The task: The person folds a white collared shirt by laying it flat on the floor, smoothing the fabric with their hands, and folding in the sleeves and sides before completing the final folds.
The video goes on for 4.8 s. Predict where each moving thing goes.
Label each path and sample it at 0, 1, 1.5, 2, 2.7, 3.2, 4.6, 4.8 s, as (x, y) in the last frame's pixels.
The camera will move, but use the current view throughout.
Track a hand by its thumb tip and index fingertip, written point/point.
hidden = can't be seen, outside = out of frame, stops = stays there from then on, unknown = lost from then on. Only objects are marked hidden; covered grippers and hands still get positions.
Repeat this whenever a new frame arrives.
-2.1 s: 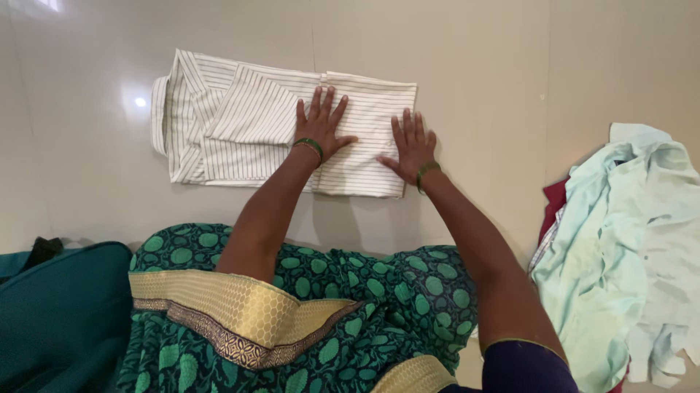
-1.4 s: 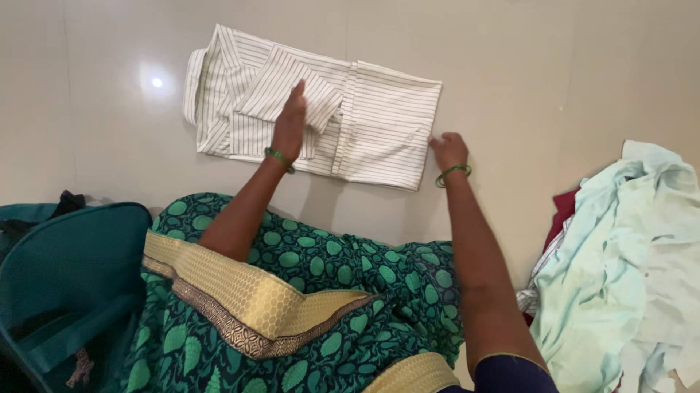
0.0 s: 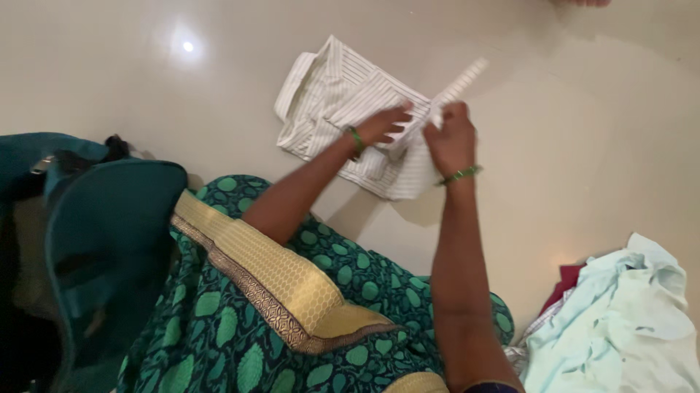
white pinstriped collared shirt: (370, 120) (363, 120) (358, 116) (363, 104) (359, 108) (357, 106) (381, 142) (381, 141)
left hand: (405, 117)/(408, 112) (331, 118)/(331, 79) (316, 120)/(324, 78) (352, 94)/(355, 69) (351, 94)/(338, 59) (346, 90)/(330, 61) (337, 94)/(338, 60) (326, 88)/(311, 69)
right hand: (429, 123)/(444, 112) (398, 155)/(402, 151) (388, 159)/(394, 150) (397, 125)/(401, 112) (379, 106)/(406, 85) (393, 135)/(421, 126) (365, 210)/(360, 193) (362, 215)/(354, 194)

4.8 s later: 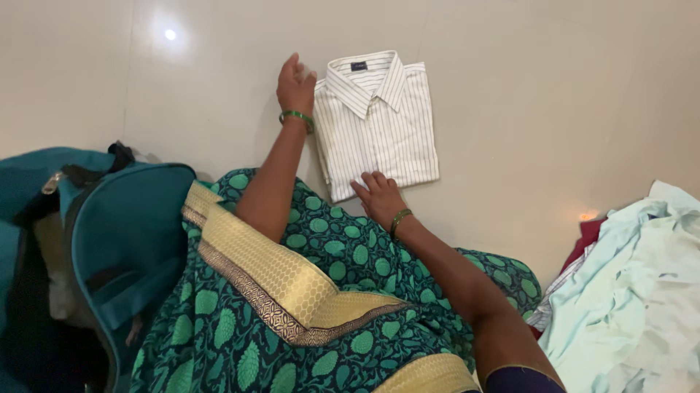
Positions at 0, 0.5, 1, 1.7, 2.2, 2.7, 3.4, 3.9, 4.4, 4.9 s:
white pinstriped collared shirt: (375, 126) (382, 131) (385, 140) (381, 157) (390, 158) (389, 153) (379, 138) (378, 139) (376, 136) (384, 140)
left hand: (312, 75)/(294, 57) (324, 110)/(316, 108) (345, 172)/(335, 165) (331, 180)/(328, 181) (334, 181)/(330, 176) (364, 195)/(366, 158) (351, 192)/(354, 123) (350, 200)/(355, 127) (347, 197)/(351, 123) (356, 201)/(359, 129)
right hand: (364, 204)/(354, 183) (337, 198)/(329, 181) (376, 203)/(376, 195) (432, 201)/(438, 199) (437, 205)/(443, 210) (386, 198)/(403, 172) (401, 149)/(418, 123) (410, 113)/(427, 85) (411, 137)/(426, 110) (376, 176)/(400, 145)

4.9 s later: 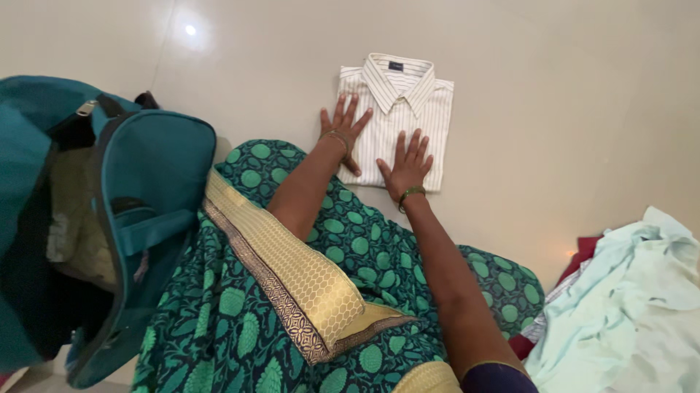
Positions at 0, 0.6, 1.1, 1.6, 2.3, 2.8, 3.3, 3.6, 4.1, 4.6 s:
white pinstriped collared shirt: (393, 124) (394, 125) (394, 124) (396, 121) (393, 124) (393, 131) (398, 147) (399, 146) (394, 134) (395, 129)
left hand: (357, 180)/(370, 110) (369, 125)/(364, 86) (350, 62)/(348, 63) (349, 60)/(347, 60) (384, 120)/(378, 64) (373, 196)/(373, 141) (375, 214)/(374, 159) (365, 220)/(371, 166) (348, 132)/(327, 119) (363, 122)/(349, 115)
right hand: (380, 160)/(407, 132) (370, 166)/(394, 136) (371, 163)/(396, 134) (369, 164)/(394, 134) (370, 163)/(395, 135) (401, 178)/(433, 158) (419, 188)/(458, 178) (412, 195)/(449, 178) (448, 169)/(467, 168) (435, 143)/(451, 144)

